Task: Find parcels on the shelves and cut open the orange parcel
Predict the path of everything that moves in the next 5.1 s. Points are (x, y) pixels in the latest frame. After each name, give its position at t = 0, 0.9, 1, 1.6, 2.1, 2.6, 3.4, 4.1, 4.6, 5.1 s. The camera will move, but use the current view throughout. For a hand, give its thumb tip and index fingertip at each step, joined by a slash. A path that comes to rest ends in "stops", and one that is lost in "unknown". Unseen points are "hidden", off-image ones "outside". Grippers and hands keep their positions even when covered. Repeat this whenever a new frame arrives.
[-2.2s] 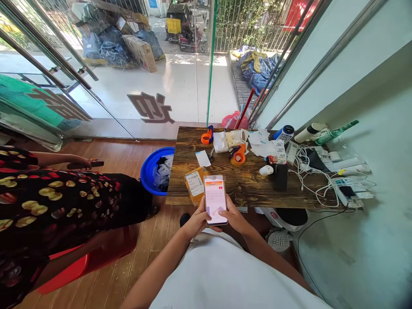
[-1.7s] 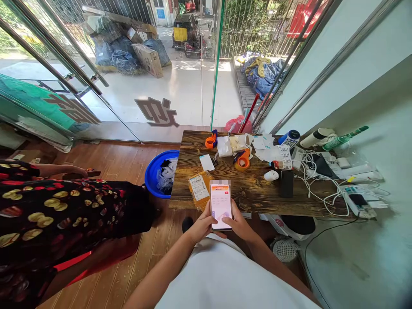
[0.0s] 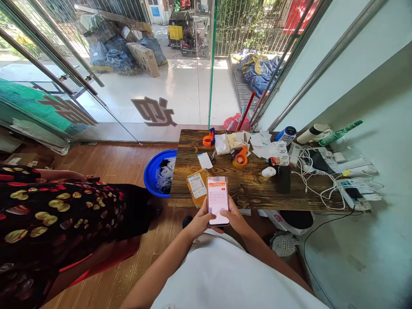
left hand: (216, 219)/(208, 191) (215, 223)/(209, 192) (216, 225)/(210, 192) (212, 222)/(208, 192) (212, 223)/(210, 193) (210, 219)/(212, 193) (210, 220)/(209, 194) (209, 219)/(208, 194) (208, 218)/(206, 194) (208, 212)/(207, 194)
right hand: (221, 211)/(219, 197) (223, 200)/(218, 194) (223, 194)/(218, 192) (227, 214)/(226, 196) (229, 216)/(226, 200) (233, 207)/(231, 191) (229, 197)/(228, 186) (229, 206)/(223, 192) (221, 203)/(217, 191) (217, 204)/(214, 194)

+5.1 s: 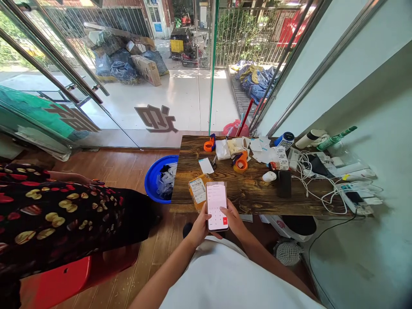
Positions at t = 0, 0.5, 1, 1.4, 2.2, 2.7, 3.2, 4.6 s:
right hand: (220, 207)/(217, 198) (220, 209)/(219, 196) (221, 209)/(218, 199) (220, 209)/(218, 198) (221, 208)/(218, 197) (223, 204)/(220, 195) (219, 207)/(218, 188) (229, 203)/(226, 186)

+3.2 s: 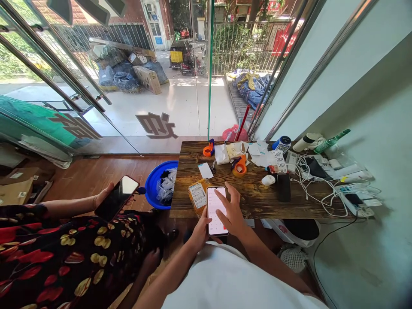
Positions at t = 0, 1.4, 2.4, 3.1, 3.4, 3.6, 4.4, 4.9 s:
right hand: (217, 210)/(216, 191) (226, 206)/(224, 189) (223, 192)/(222, 194) (223, 192)/(222, 192) (222, 190)/(221, 192) (221, 196)/(218, 193) (220, 218)/(215, 199) (219, 217)/(216, 200)

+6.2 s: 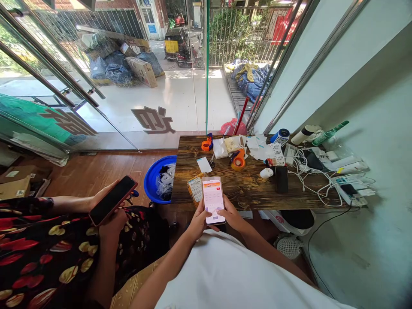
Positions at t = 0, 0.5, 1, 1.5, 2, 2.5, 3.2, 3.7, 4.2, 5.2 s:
left hand: (212, 214)/(206, 193) (212, 207)/(206, 193) (212, 213)/(206, 192) (207, 212)/(205, 191) (206, 206)/(206, 192) (206, 207)/(206, 192) (207, 208)/(206, 192) (207, 209)/(204, 193) stops
right hand: (218, 212)/(214, 193) (217, 211)/(214, 193) (215, 208)/(214, 193) (216, 209)/(213, 192) (216, 200)/(212, 193) (223, 196)/(216, 191) (220, 197)/(215, 199) (226, 202)/(223, 188) (225, 206)/(219, 191) (224, 205)/(216, 192)

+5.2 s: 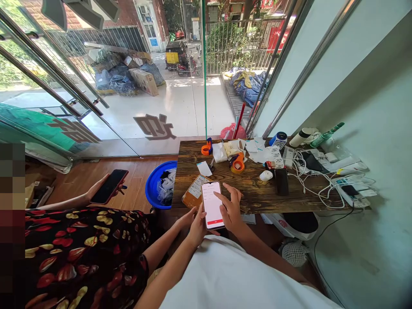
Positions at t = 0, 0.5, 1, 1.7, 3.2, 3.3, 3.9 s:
left hand: (207, 214)/(207, 197) (206, 212)/(207, 197) (207, 213)/(208, 198) (184, 202)/(192, 196) (193, 212)/(196, 209) (188, 213)/(187, 212) unknown
right hand: (222, 206)/(215, 194) (220, 205)/(212, 195) (220, 206)/(211, 196) (224, 205)/(219, 191) (218, 204)/(211, 189) (216, 204)/(209, 189) (215, 203)/(210, 186)

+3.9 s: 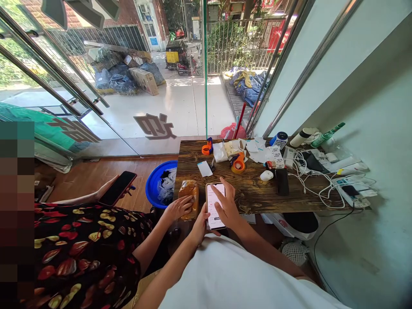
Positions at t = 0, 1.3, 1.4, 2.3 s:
right hand: (216, 203)/(212, 186) (221, 190)/(221, 187) (222, 190)/(220, 188) (220, 189)/(219, 191)

